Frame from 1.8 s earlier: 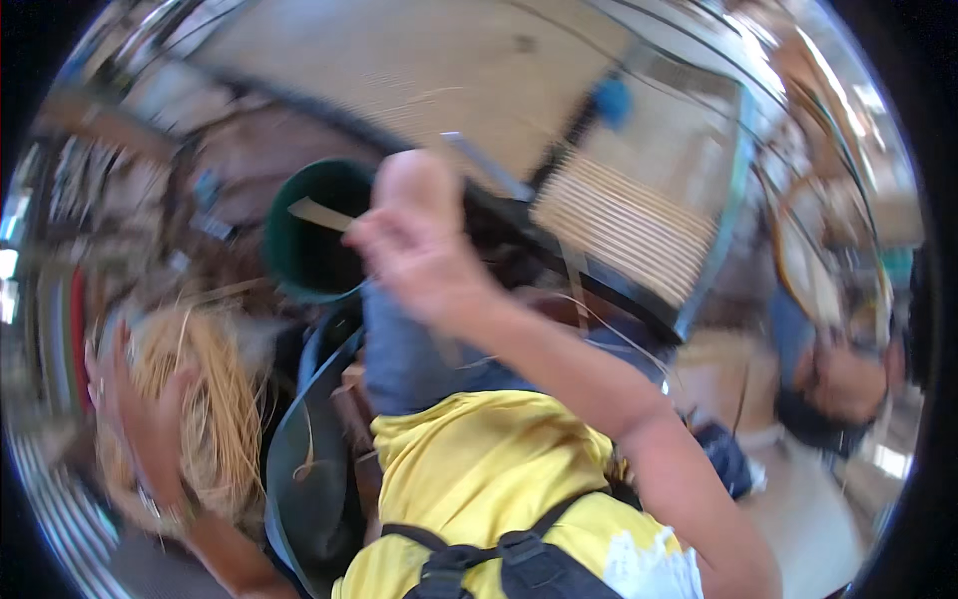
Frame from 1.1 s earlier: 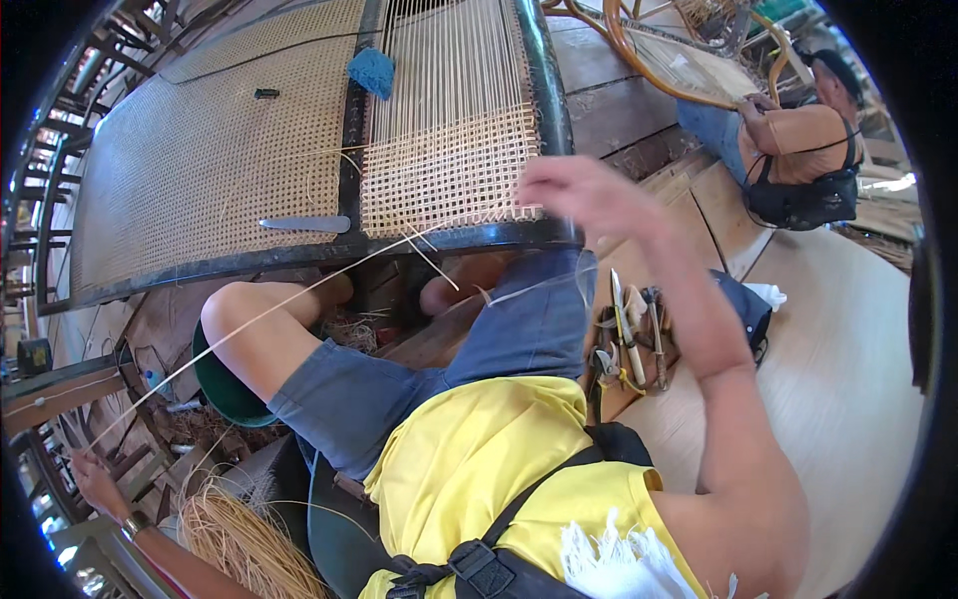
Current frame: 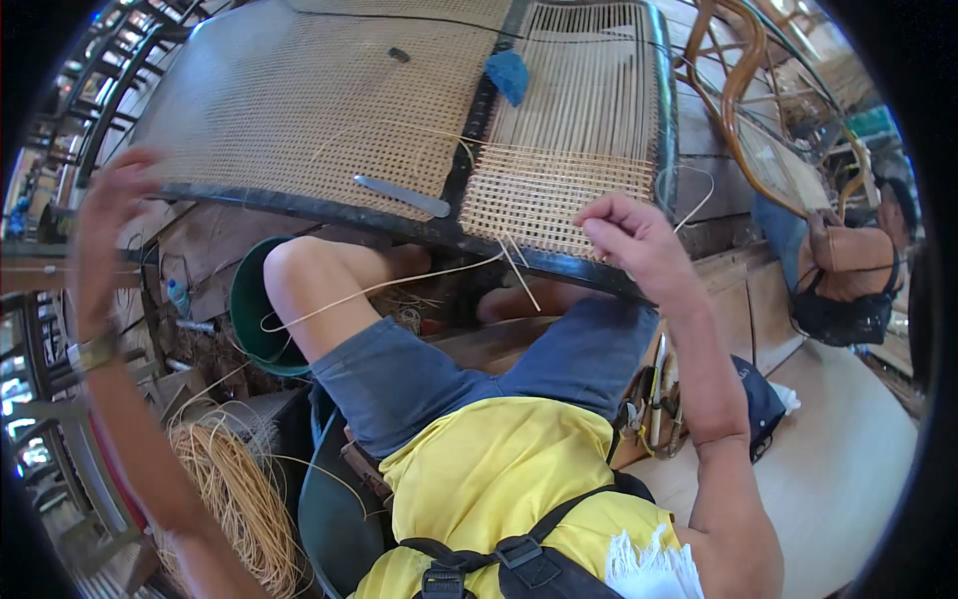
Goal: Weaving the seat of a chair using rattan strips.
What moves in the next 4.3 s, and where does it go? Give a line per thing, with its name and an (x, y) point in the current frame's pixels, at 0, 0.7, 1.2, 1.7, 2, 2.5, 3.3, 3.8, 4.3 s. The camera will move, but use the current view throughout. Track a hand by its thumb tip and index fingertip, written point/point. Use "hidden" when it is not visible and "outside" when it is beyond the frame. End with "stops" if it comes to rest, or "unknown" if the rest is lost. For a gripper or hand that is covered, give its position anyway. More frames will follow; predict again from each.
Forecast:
long single rattan strip: (464, 267) (441, 248) (409, 274) (477, 268) (382, 265) (407, 264) (425, 230) (513, 267) (515, 337)
left hand: (154, 201)/(167, 172) (251, 280)/(245, 287) (209, 295)/(202, 301) (297, 261)/(291, 261) (250, 266)/(252, 270) (278, 174)/(272, 177) (153, 211)/(160, 203) (95, 266)/(93, 248) (79, 214)/(83, 205)
right hand: (593, 218)/(585, 221) (719, 244)/(720, 249) (780, 245)/(790, 241) (332, 254)/(326, 231) (490, 268)/(492, 274) (501, 321)/(501, 329) (636, 280)/(633, 285) (725, 304)/(725, 310) (728, 333)/(730, 333)

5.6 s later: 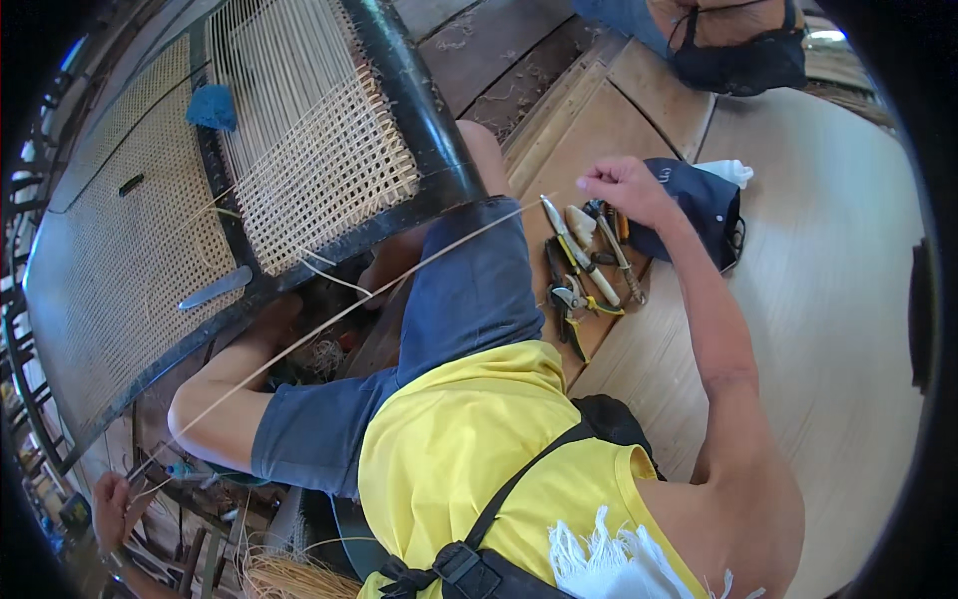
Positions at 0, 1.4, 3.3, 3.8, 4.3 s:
long single rattan strip: (352, 307) (410, 270) (238, 281) (224, 555) hidden
yellow and black cutting pliers: (572, 307) (571, 303) (665, 78) (629, 150) (566, 269)
left hand: (126, 512)/(123, 507) (396, 265)/(420, 274) (149, 405)/(156, 400) outside (158, 498)/(167, 500)
right hand: (582, 184)/(590, 193) (575, 332)/(590, 290) (663, 66)/(677, 71) (636, 123)/(631, 120) (580, 259)/(574, 255)

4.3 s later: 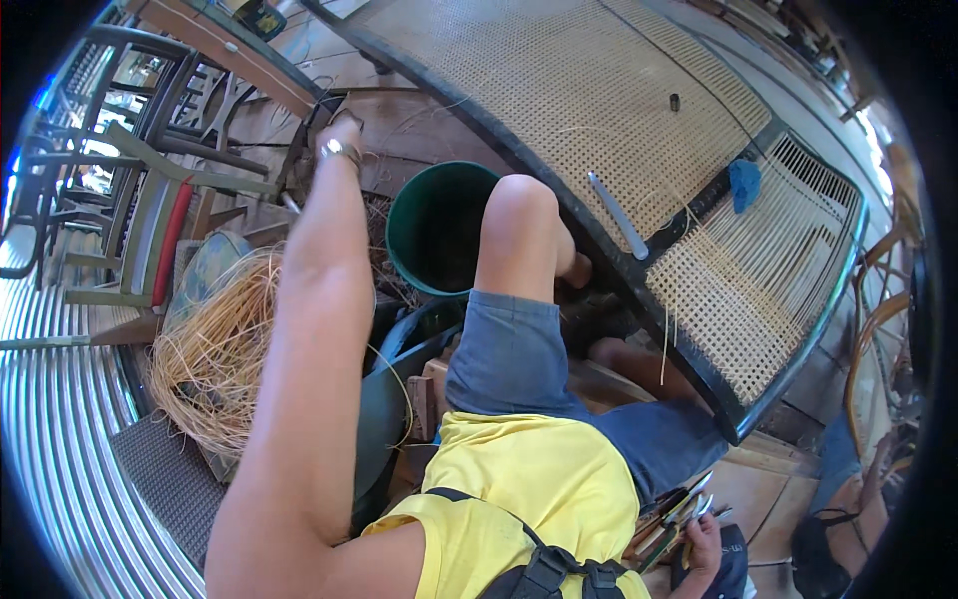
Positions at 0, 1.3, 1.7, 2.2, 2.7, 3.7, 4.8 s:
bundle of rattan strips: (222, 352) (222, 352) (217, 360) (215, 298) (252, 346) (321, 303) (317, 310)
left hand: (346, 125)/(341, 135) (286, 322)/(260, 297) (326, 342)/(307, 327) (211, 385)/(197, 326) (192, 315)/(199, 332) (193, 378)/(176, 377) (257, 349)/(257, 341)
right hand: (691, 521)/(688, 514) (679, 429)/(671, 426) (330, 265)/(340, 285) (279, 114)/(294, 108) (414, 172)/(418, 172) (456, 159)/(452, 167) (533, 183)/(513, 172)

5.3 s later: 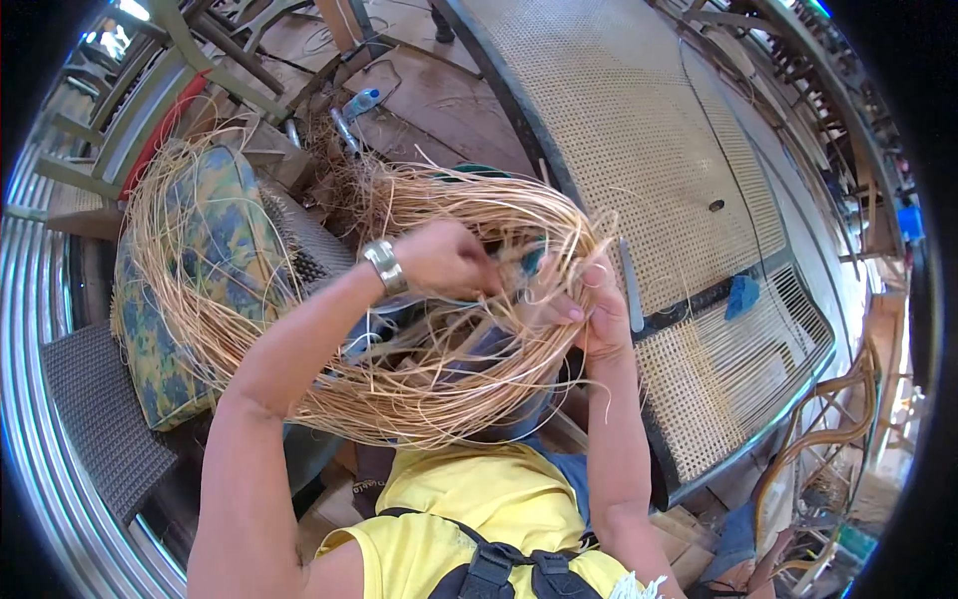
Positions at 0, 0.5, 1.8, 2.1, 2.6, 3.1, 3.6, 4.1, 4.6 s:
bundle of rattan strips: (389, 329) (359, 327) (376, 322) (364, 319) (381, 255) (388, 257) (394, 287) (414, 296) (412, 303)
left hand: (489, 269)/(482, 253) (184, 144)/(180, 142) (231, 108)/(226, 99) (114, 134)/(124, 112) (84, 256)/(88, 253) (86, 196)/(86, 186) (111, 240)/(114, 243) (318, 219)/(327, 213) (325, 223)/(329, 217)
right hand: (604, 258)/(554, 261) (554, 242)/(526, 234) (610, 253)/(578, 241) (612, 242)/(581, 230) (654, 170)/(639, 174) (648, 188)/(638, 195) (663, 224)/(650, 230) (647, 230)/(636, 234) (649, 232)/(636, 236)

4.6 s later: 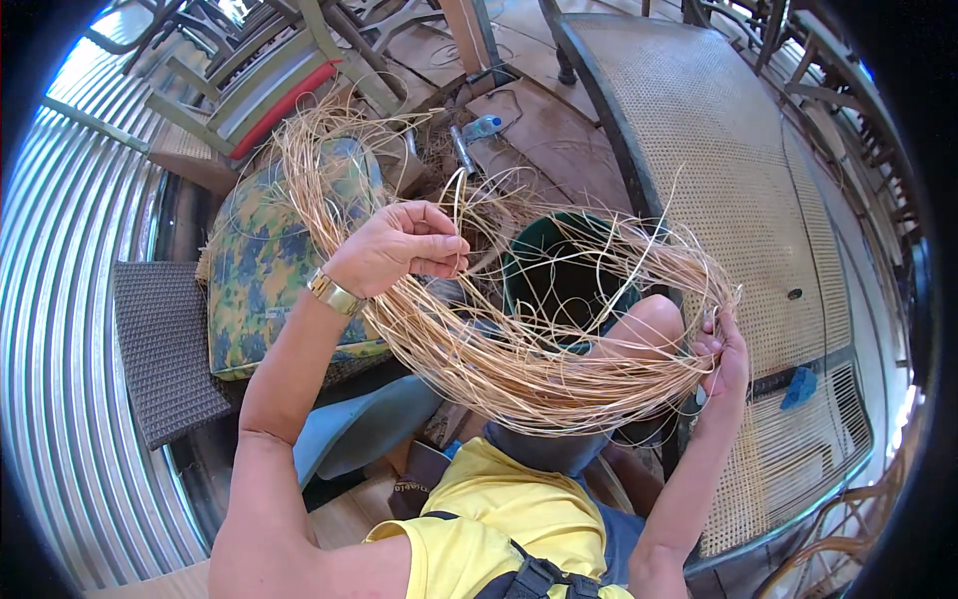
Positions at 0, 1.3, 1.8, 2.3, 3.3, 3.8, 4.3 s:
bundle of rattan strips: (501, 329) (528, 314) (542, 313) (516, 385) (534, 356) (549, 325) (578, 354)
left hand: (452, 238)/(455, 233) (100, 126)/(103, 135) (63, 117)/(59, 131) unknown
right hand: (729, 307)/(717, 310) (768, 332)/(760, 338) (793, 348)/(800, 355) unknown

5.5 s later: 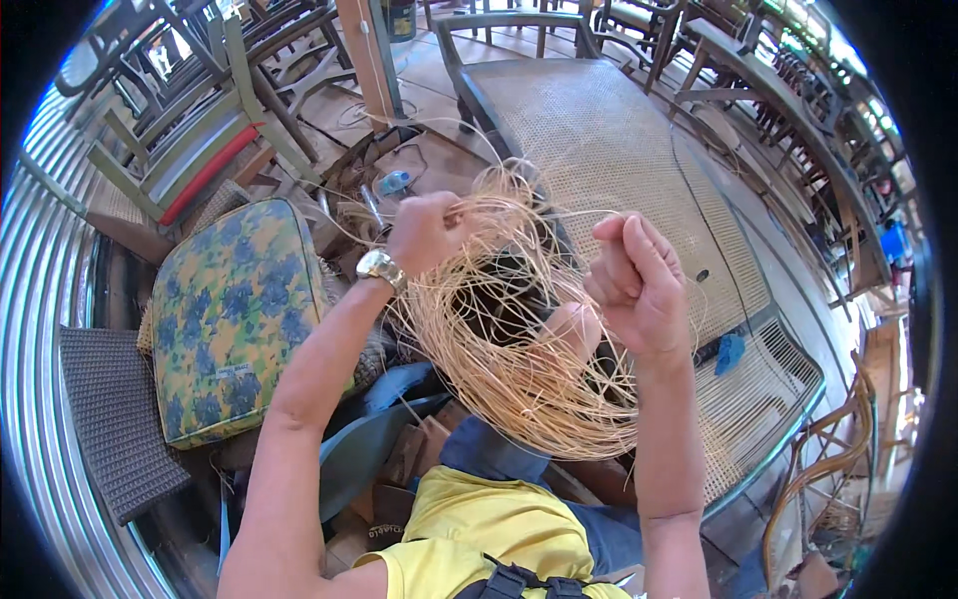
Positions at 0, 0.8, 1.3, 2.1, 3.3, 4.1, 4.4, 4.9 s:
bundle of rattan strips: (516, 337) (547, 329) (564, 337) (543, 328) (580, 347) (579, 330) (565, 340) (576, 341)
thin single rattan strip: (591, 213) (671, 223) (729, 213) (737, 292) (747, 187) (649, 167) (700, 231) (720, 331)
left hand: (478, 228)/(460, 199) (359, 156)/(375, 114) (576, 223)/(574, 165) (421, 145)/(416, 150) (635, 236)/(639, 239) (583, 199)/(589, 214) (539, 215)/(535, 227) (588, 245)/(578, 245)
right hand: (634, 224)/(608, 234) (734, 237)/(702, 233) (780, 226)/(740, 213) (807, 338)/(793, 337) (812, 188)/(793, 188) (672, 248)/(658, 254) (777, 256)/(766, 259) (815, 273)/(804, 278)

